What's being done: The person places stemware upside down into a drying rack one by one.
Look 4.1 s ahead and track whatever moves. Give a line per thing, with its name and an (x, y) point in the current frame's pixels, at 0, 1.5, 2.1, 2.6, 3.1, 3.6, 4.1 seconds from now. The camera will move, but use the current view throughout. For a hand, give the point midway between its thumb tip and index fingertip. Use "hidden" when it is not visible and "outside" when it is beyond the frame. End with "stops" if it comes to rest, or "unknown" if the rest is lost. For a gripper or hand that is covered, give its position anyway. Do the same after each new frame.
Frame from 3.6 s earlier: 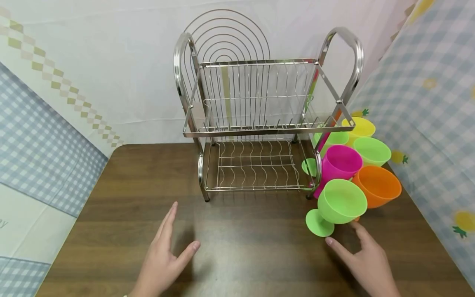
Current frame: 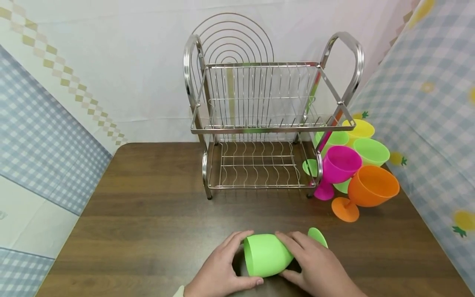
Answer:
light green plastic goblet: (275, 253) (280, 243) (290, 233) (311, 213) (318, 175) (318, 144) (336, 101)
left hand: (260, 253) (255, 244) (237, 225) (207, 200) (204, 182) (209, 176) (211, 177)
right hand: (278, 254) (282, 244) (293, 237) (313, 220) (318, 181) (318, 152) (332, 113)

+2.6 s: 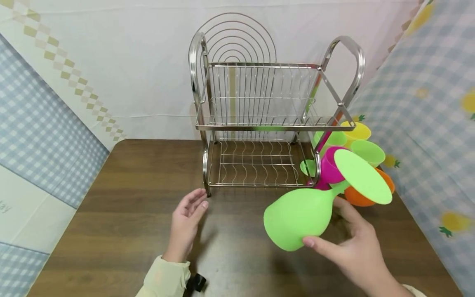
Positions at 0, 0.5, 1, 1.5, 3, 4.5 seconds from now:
light green plastic goblet: (312, 210) (319, 173) (321, 143) (339, 102) (308, 70) (302, 81)
left hand: (207, 197) (204, 180) (209, 173) (211, 175) stops
right hand: (313, 218) (319, 179) (320, 151) (335, 114) (311, 72) (302, 81)

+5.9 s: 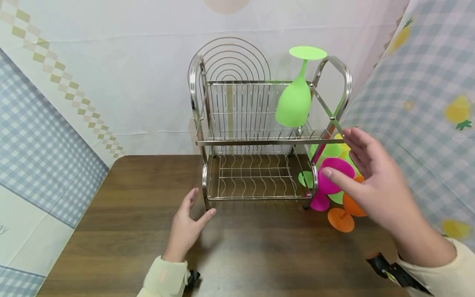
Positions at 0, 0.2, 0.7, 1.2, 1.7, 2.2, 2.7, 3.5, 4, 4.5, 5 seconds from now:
orange plastic goblet: (352, 206) (352, 206) (352, 206) (352, 206) (365, 197) (366, 197) (372, 202) (317, 228) (281, 239) (274, 241) (270, 230)
left hand: (207, 198) (208, 200) (215, 206) (224, 216) (236, 226) (238, 227) (239, 226) (247, 230) (253, 238) (257, 242) (246, 233)
right hand: (338, 148) (342, 168) (361, 210) (376, 214) (364, 205) (363, 203) (370, 208) (311, 232) (281, 243) (273, 245) (284, 253)

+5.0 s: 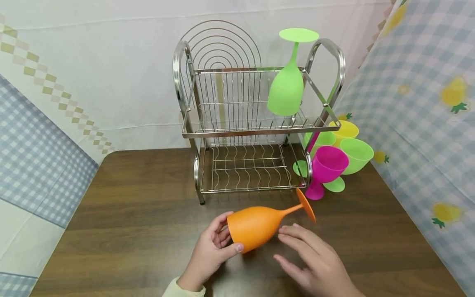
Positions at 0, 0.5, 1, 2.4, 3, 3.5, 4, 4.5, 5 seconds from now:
orange plastic goblet: (263, 225) (267, 232) (270, 233) (293, 154) (281, 99) (263, 78) (259, 81) (257, 84) (260, 85)
left hand: (241, 227) (246, 233) (250, 236) (200, 188) stops
right hand: (278, 247) (280, 237) (272, 235) (293, 161) (281, 104) (262, 81) (259, 81) (258, 88) (263, 88)

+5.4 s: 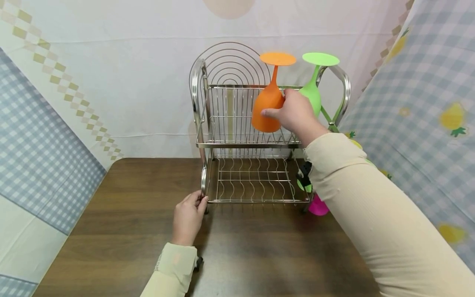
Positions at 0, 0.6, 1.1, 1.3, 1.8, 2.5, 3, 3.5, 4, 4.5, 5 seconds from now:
magenta plastic goblet: (318, 205) (318, 205) (318, 205) (318, 205) (318, 205) (318, 205) (318, 205) (332, 184) (332, 184) (338, 192) (319, 213)
left hand: (208, 195) (208, 195) (206, 192) (206, 192) (207, 197) (209, 204) (212, 214) (214, 218) unknown
right hand: (274, 105) (280, 103) (288, 119) (295, 127) (313, 151) (339, 180) (349, 189) (342, 186) (338, 185) (344, 194) (322, 217)

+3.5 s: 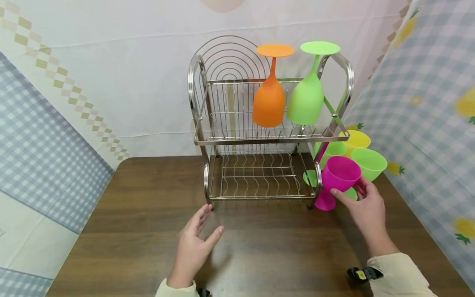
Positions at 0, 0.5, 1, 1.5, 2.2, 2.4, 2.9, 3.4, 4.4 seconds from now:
magenta plastic goblet: (337, 178) (338, 177) (345, 186) (328, 209) (293, 245) (284, 253) (279, 255) (277, 238) (285, 238)
right hand: (347, 180) (343, 179) (349, 188) (326, 212) (287, 244) (279, 251) (275, 254) (287, 246) (293, 233)

